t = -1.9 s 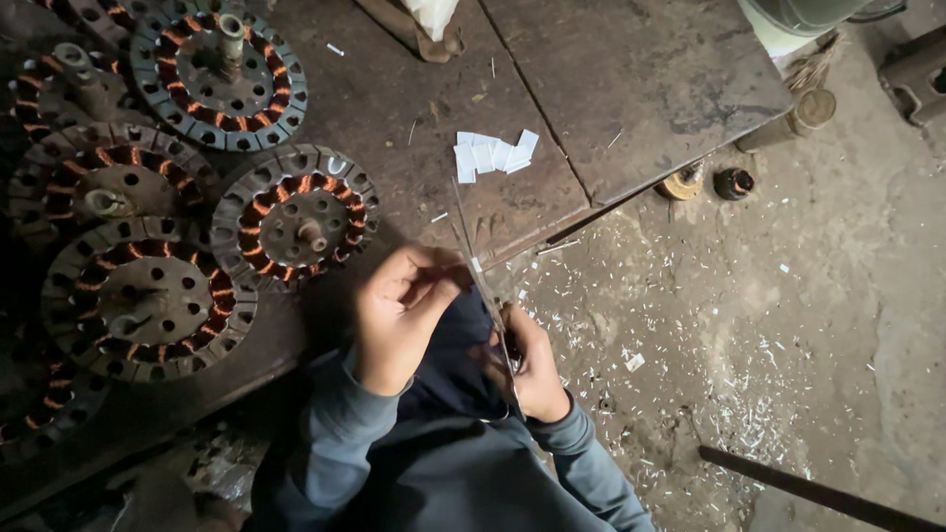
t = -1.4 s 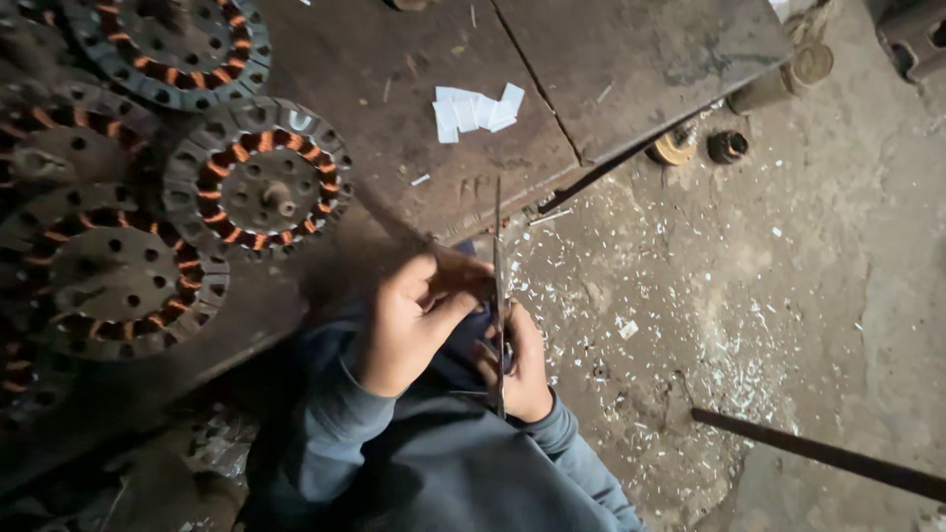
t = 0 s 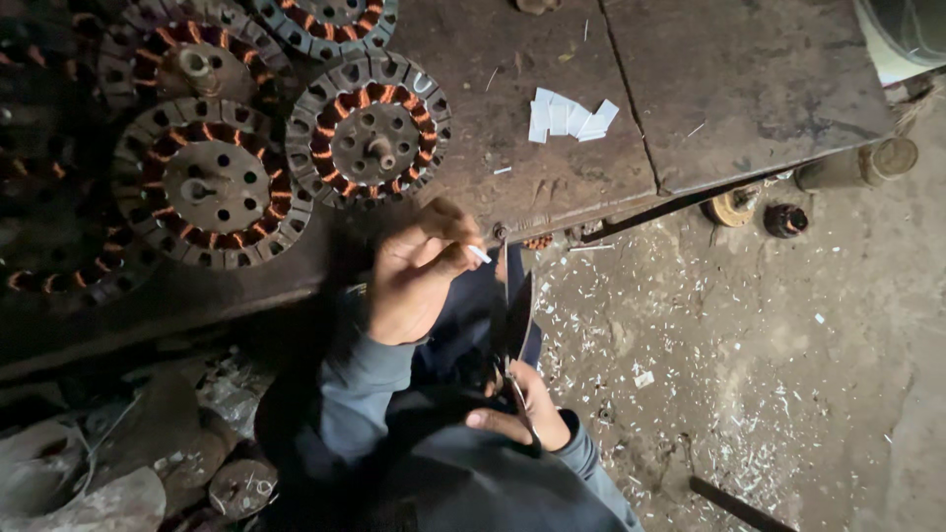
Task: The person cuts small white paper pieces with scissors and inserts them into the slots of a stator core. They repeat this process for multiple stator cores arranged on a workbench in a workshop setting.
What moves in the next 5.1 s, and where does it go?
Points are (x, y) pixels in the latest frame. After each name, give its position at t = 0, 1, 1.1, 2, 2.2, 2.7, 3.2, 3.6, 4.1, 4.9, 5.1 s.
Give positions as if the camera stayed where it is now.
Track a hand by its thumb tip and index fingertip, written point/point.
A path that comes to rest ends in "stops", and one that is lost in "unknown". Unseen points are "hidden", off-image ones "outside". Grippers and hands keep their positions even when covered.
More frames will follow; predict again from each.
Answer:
large metal scissors: (507, 358) (510, 356) (513, 347) (510, 327) (506, 331) (474, 346) (435, 328) stops
small white paper piece: (479, 254) (490, 240) (473, 241) hidden hidden (335, 304) (452, 292) (439, 291) (419, 276) (340, 82) (340, 115)
left hand: (471, 256)/(472, 242) (486, 255)/(484, 237) (478, 255)/(480, 235) (459, 292)/(453, 287) (452, 296)/(445, 287) (336, 313)/(320, 291) (437, 308)/(442, 290) (426, 302)/(424, 295) (425, 281)/(405, 290) (314, 117)/(278, 30) (322, 159)/(289, 77)
right hand: (470, 422)/(492, 397) (484, 385)/(496, 377) (488, 385)/(496, 361) (504, 357)/(524, 358) (505, 362)/(525, 365) (507, 369)/(510, 353) (474, 312)/(474, 298) (451, 297)/(448, 290) (427, 283)/(426, 277) (353, 101)/(370, 97) (351, 129)/(369, 121)

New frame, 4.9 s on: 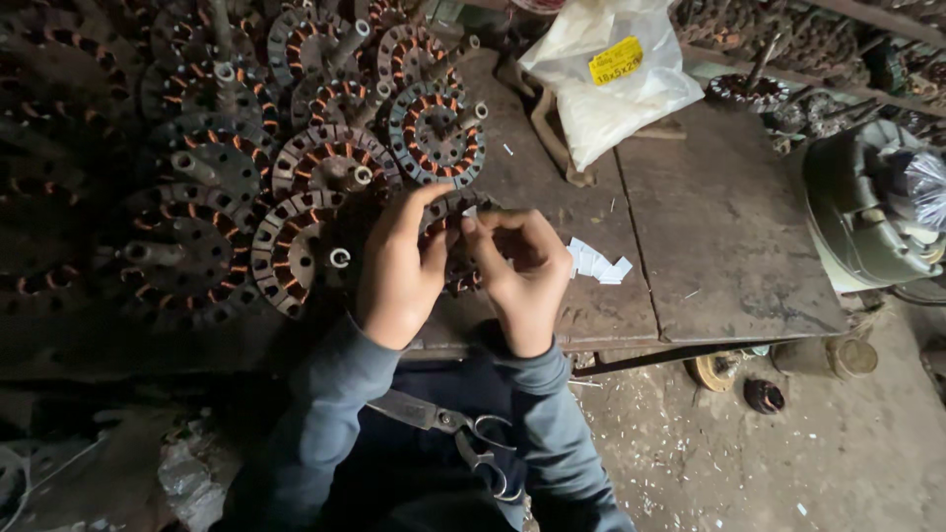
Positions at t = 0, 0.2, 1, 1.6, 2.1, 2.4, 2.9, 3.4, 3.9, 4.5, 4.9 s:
large metal scissors: (445, 420) (445, 420) (445, 420) (445, 420) (445, 420) (445, 420) (445, 420) (445, 420) (468, 422) (504, 429) (469, 427)
small white paper piece: (469, 213) (468, 233) (495, 295) (493, 310) (484, 276) (475, 215) (463, 210) stops
round stator core with copper windings: (458, 245) (458, 245) (486, 290) (482, 325) (488, 285) (474, 245) (457, 251) stops
small white paper piece: hidden hidden hidden hidden hidden hidden hidden hidden hidden (408, 368) (433, 379)
left hand: (445, 230)/(448, 179) (443, 257)/(448, 205) (476, 305)/(471, 261) (475, 324)/(470, 290) (477, 280)/(471, 250) (470, 221)/(462, 197) (483, 244)/(478, 223) (592, 274)/(595, 246) (588, 260)/(593, 249) (401, 374)/(398, 356) (426, 395)/(423, 377)
right hand: (472, 225)/(483, 225) (471, 242)/(483, 239) (498, 310)/(524, 264) (498, 327)/(520, 302) (527, 301)/(561, 278) (538, 293)/(607, 340) (649, 448)/(688, 483) (564, 468)/(558, 401) (505, 466)/(513, 443) (507, 500)/(509, 477) (450, 481)/(477, 455)

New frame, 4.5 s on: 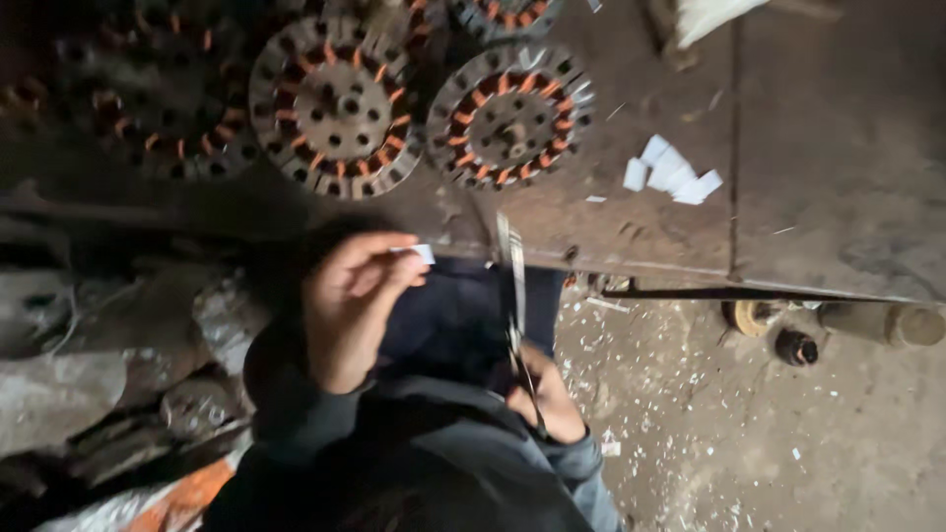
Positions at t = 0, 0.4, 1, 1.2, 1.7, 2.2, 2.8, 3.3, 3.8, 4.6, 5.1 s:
large metal scissors: (514, 337) (479, 330) (479, 342) (474, 335) (470, 326) (467, 341) (439, 308) stops
small white paper piece: (420, 254) (447, 270) (457, 277) (458, 275) (458, 286) (379, 291) (462, 321) (488, 318) (499, 325) (498, 324) hidden
left hand: (411, 259)/(410, 239) (436, 286)/(436, 266) (450, 287)/(448, 272) (445, 287)/(446, 270) (443, 298)/(445, 281) (373, 303)/(378, 285) (481, 359)/(480, 316) (504, 393)/(504, 352) (519, 383)/(516, 347) (519, 376)/(513, 359) (515, 362)/(497, 352)
right hand: (503, 404)/(509, 380) (448, 373)/(480, 354) (467, 363)/(481, 356) (452, 362)/(474, 348) (438, 354)/(463, 329) (478, 376)/(492, 330) (488, 331)/(545, 342) (464, 347)/(539, 267) (488, 329)/(488, 296) (472, 342)/(499, 280) (483, 324)/(541, 292)

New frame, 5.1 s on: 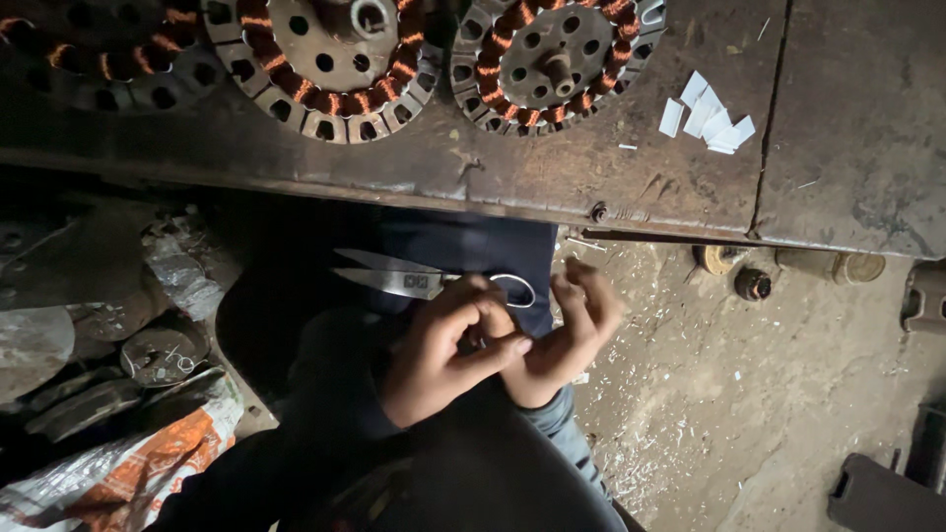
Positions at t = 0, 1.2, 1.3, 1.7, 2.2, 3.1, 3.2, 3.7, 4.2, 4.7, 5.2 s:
large metal scissors: (440, 282) (440, 282) (440, 282) (454, 288) (481, 288) (467, 298) (466, 291) (465, 285) (462, 289) (463, 285) (453, 284)
small white paper piece: hidden (508, 313) (503, 316) (354, 227) (356, 257) (438, 232) (437, 235) (437, 231) (433, 236) (435, 227) (415, 227)
left hand: (525, 349)/(504, 337) (532, 356)/(503, 353) (530, 353)/(505, 347) (397, 263)/(411, 238) (360, 261)/(357, 242) (436, 251)/(437, 227) (439, 254)/(440, 232) (439, 249)/(438, 227) (439, 253)/(434, 233) (440, 243)/(437, 224) (421, 249)/(419, 211)
right hand: (491, 304)/(566, 277) (474, 343)/(490, 266) (473, 347)/(485, 272) (505, 339)/(504, 298) (532, 321)/(526, 304) (438, 336)/(463, 323) (435, 329)/(462, 320) (438, 318)/(459, 320) (439, 321)/(459, 316) (447, 310)/(454, 314) (432, 310)/(451, 308)

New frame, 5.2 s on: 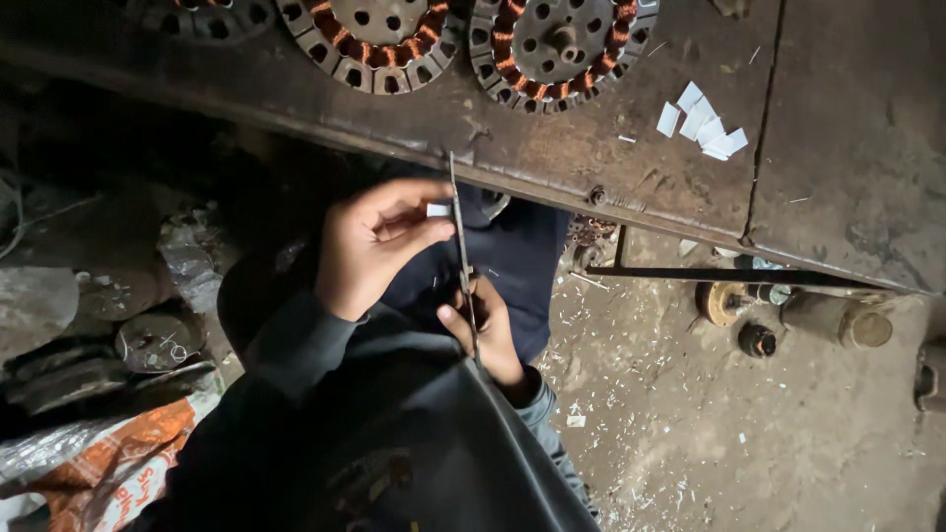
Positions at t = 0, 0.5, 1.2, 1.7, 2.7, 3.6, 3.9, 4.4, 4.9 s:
large metal scissors: (464, 278) (474, 306) (471, 305) (468, 299) (464, 314) (470, 313) (464, 314) (448, 305) (433, 296)
small white paper piece: (438, 210) (450, 205) (477, 209) (445, 194) (463, 198) (483, 218) (488, 228) (465, 221) (448, 216)
left hand: (441, 229)/(442, 196) (440, 213)/(446, 191) (471, 230)/(474, 205) (443, 209)/(442, 174) (451, 205)/(453, 184) (475, 231)/(475, 208) (472, 238)/(468, 221) unknown
right hand: (441, 308)/(460, 309) (458, 356)/(464, 343) (434, 330)/(460, 342) (444, 326)/(452, 323) (446, 346)/(459, 340) (443, 340)/(464, 344) (449, 346)/(460, 324) (434, 331)/(445, 326) (460, 362)/(471, 306)

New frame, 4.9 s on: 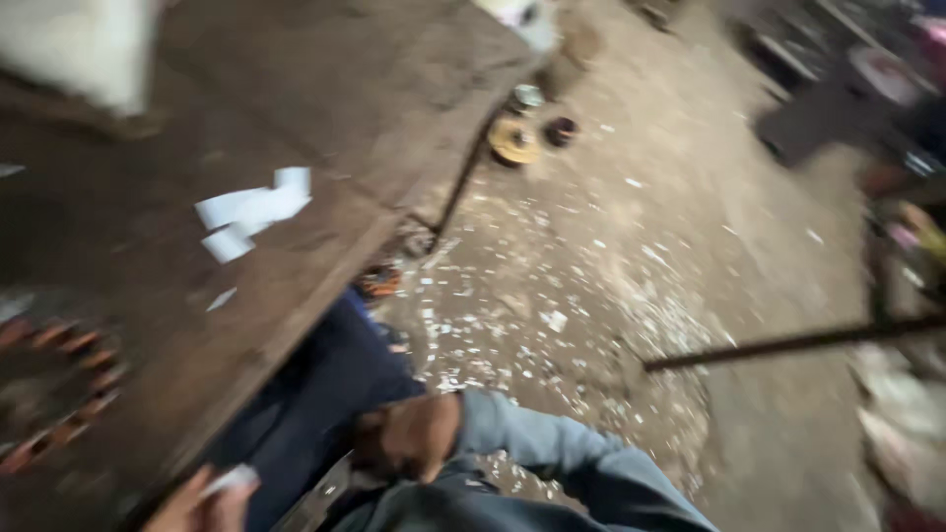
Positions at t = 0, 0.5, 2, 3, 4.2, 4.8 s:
large metal scissors: (331, 489) (288, 517) stops
round stator core with copper windings: (37, 396) (37, 396) (37, 396) (35, 454) (67, 459) (167, 474)
small white paper piece: (229, 480) (246, 474) outside outside outside outside
left hand: (258, 492)/(242, 477) (248, 495)/(240, 479) outside outside outside outside
right hand: (406, 487)/(355, 454) (265, 473)/(258, 471) outside outside outside outside/(73, 522)

